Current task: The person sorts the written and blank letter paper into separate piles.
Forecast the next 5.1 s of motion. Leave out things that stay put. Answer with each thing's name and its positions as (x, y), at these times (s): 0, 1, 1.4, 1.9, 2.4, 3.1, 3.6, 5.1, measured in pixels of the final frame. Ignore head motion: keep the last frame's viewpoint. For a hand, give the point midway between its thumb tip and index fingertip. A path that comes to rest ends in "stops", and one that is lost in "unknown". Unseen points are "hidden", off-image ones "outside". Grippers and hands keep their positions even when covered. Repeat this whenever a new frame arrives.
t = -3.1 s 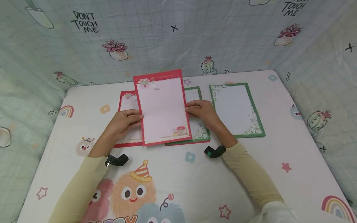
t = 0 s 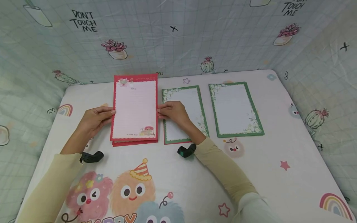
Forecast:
red-bordered letter paper: (135, 108) (135, 113) stops
left hand: (112, 110) (114, 114) (114, 115) (114, 116) (112, 119) (113, 118) (125, 114) (160, 114)
right hand: (156, 109) (154, 113) (154, 113) (155, 113) (155, 113) (157, 111) (183, 105) (209, 109)

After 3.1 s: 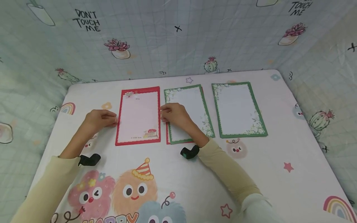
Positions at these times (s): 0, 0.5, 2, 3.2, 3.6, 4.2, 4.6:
left hand: (116, 118) (128, 114) (163, 114) (165, 112) stops
right hand: (160, 111) (186, 105) (212, 109) (207, 109) stops

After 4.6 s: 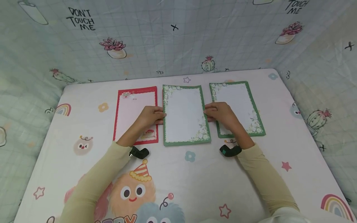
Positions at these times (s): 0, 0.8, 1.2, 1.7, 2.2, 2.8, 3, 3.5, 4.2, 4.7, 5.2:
green-bordered letter paper: (185, 115) (184, 108) (185, 107) (186, 106) (187, 104) (190, 105) (191, 105) (197, 105) (204, 107) (207, 108) (213, 110)
left hand: (164, 112) (163, 109) (163, 108) (163, 106) (164, 107) (167, 108) (168, 108) (174, 107) (181, 110) (184, 111) (190, 112)
right hand: (204, 109) (206, 107) (206, 105) (208, 104) (209, 104) (212, 104) (213, 104) (218, 104) (225, 107) (228, 109) (234, 113)

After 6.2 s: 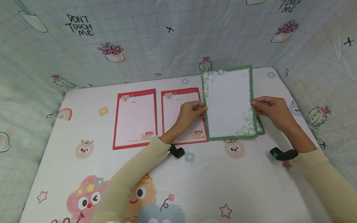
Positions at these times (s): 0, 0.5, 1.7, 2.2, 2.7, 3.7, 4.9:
green-bordered letter paper: (229, 103) (234, 100) (236, 103) (235, 104) (234, 108) stops
left hand: (207, 109) (211, 105) (215, 105) (215, 107) (214, 109) (210, 108) (164, 117)
right hand: (251, 103) (255, 100) (257, 99) (256, 100) (253, 102) (254, 104) (216, 117)

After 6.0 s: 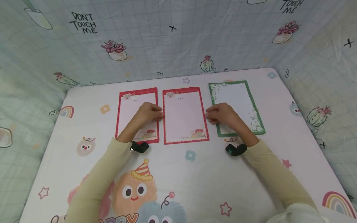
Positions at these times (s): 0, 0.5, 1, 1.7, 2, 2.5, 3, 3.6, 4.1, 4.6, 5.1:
red-bordered letter paper: (185, 115) (185, 115) (183, 115) (183, 112) (184, 112) (185, 111) (185, 113) (183, 111) (181, 107) stops
left hand: (161, 112) (162, 112) (163, 112) (162, 113) (163, 112) (164, 111) (165, 110) (163, 109) (160, 107) (159, 107) (159, 104)
right hand: (205, 114) (204, 113) (201, 113) (200, 113) (202, 109) (202, 109) (201, 109) (200, 106) (201, 105) stops

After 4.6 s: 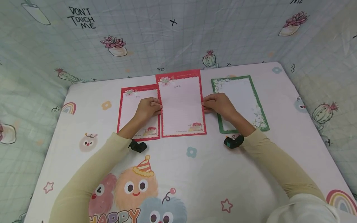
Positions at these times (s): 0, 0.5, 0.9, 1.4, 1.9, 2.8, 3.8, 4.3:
red-bordered letter paper: (181, 103) (182, 102) (180, 100) (175, 99) (170, 99) (156, 103) (147, 105) (144, 108)
left hand: (160, 104) (160, 101) (158, 100) (154, 99) (148, 100) (135, 104) (125, 105) (122, 107)
right hand: (201, 102) (201, 100) (200, 97) (195, 96) (190, 96) (176, 100) (167, 102) (164, 104)

